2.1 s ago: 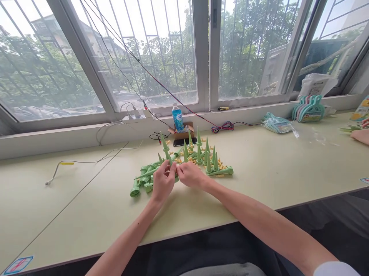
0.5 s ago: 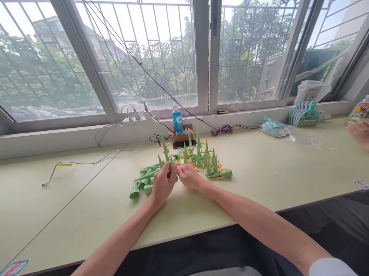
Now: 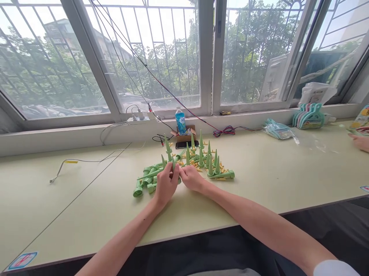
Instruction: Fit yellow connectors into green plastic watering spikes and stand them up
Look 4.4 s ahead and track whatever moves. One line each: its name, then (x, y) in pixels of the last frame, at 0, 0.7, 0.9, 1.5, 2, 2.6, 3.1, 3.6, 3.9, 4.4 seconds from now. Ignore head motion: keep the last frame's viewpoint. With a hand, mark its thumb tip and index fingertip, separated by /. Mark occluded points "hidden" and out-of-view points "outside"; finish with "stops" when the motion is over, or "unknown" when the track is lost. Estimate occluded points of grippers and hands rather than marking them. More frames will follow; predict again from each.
green plastic watering spike: (175, 169) (175, 169) (175, 168) (178, 164) (183, 165) (181, 164) (176, 164) (175, 166) stops
left hand: (178, 167)/(173, 176) (179, 169)/(175, 177) (179, 168)/(175, 176) (180, 165)/(180, 174) (187, 173)/(186, 171) (185, 170)/(183, 179) (177, 164)/(177, 174) (173, 166)/(172, 177) (174, 166)/(174, 176) (174, 165)/(175, 175)
right hand: (178, 168)/(183, 180) (178, 170)/(185, 177) (178, 170)/(185, 178) (181, 161)/(185, 175) (185, 162)/(190, 173) (184, 165)/(187, 179) (181, 163)/(186, 173) (175, 166)/(182, 176) stops

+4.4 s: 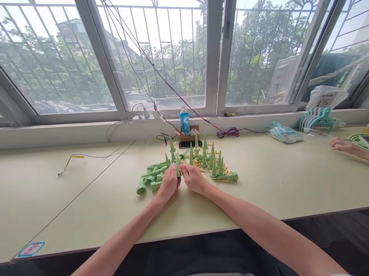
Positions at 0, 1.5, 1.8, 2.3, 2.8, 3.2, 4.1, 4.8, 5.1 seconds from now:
left hand: (178, 164)/(178, 174) (183, 164)/(184, 174) (184, 165)/(182, 170) (181, 161)/(183, 168) (180, 161)/(178, 167) (184, 166)/(180, 171) (183, 165)/(179, 174) (191, 173)/(181, 184) (190, 173)/(181, 183)
right hand: (181, 167)/(186, 175) (175, 171)/(187, 178) (174, 171)/(184, 179) (173, 171)/(183, 180) (179, 164)/(191, 171) (186, 157)/(195, 166) (198, 172)/(197, 172) (203, 180)/(198, 179) (199, 177)/(195, 177)

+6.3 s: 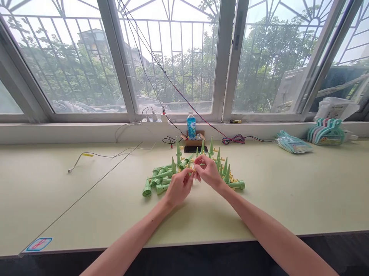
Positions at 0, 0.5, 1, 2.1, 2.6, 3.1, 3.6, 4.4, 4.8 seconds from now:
green plastic watering spike: (190, 177) (190, 177) (190, 177) (189, 175) (188, 173) (181, 167) stops
left hand: (193, 175)/(195, 178) (190, 171)/(190, 175) (189, 169)/(188, 174) (192, 175)/(190, 178) (190, 173)/(189, 176) (184, 166)/(183, 168) stops
right hand: (196, 166)/(196, 165) (193, 164)/(193, 166) (192, 166)/(193, 169) (195, 162)/(195, 167) (193, 163)/(194, 168) (193, 163)/(194, 168) (192, 165)/(192, 170) (190, 168)/(190, 172) (189, 169)/(190, 172)

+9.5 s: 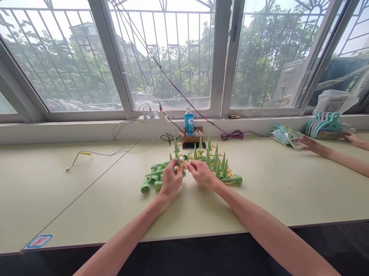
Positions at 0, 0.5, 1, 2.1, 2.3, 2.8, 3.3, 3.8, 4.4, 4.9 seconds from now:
green plastic watering spike: (179, 163) (179, 164) (180, 164) (183, 164) (183, 165) (180, 164) (155, 151) (169, 153) stops
left hand: (184, 164)/(184, 165) (185, 165)/(184, 166) (186, 165)/(185, 166) (186, 166)/(187, 165) (187, 166)/(187, 167) (184, 166)/(182, 170) (159, 149)/(158, 151) (172, 153)/(172, 154) (169, 158)/(167, 158) (171, 163)/(169, 167)
right hand: (188, 164)/(193, 172) (188, 166)/(191, 171) (189, 165)/(194, 173) (190, 164)/(196, 173) (191, 164)/(196, 174) (189, 171)/(193, 181) (189, 177)/(192, 184) (187, 178)/(191, 183) stops

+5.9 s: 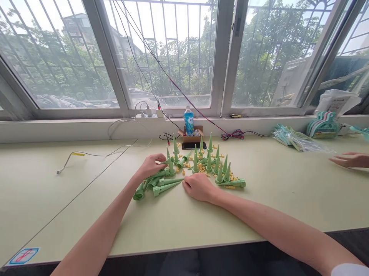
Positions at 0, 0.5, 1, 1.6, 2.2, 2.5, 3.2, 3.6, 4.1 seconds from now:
green plastic watering spike: (160, 170) (159, 149) (173, 155) (185, 164) (190, 170) (189, 168) (192, 171) stops
left hand: (170, 164)/(166, 163) (164, 151)/(159, 151) (174, 158)/(171, 158) (189, 165)/(180, 171) (194, 169)/(186, 172) (194, 167)/(186, 157) (194, 170)/(194, 162) stops
right hand: (186, 182)/(190, 188) (185, 182)/(189, 188) (185, 181)/(189, 188) (193, 167)/(190, 164) (198, 163)/(192, 160) (197, 164)/(193, 157) (205, 170)/(200, 173) (204, 171)/(200, 174) (202, 171)/(199, 173)

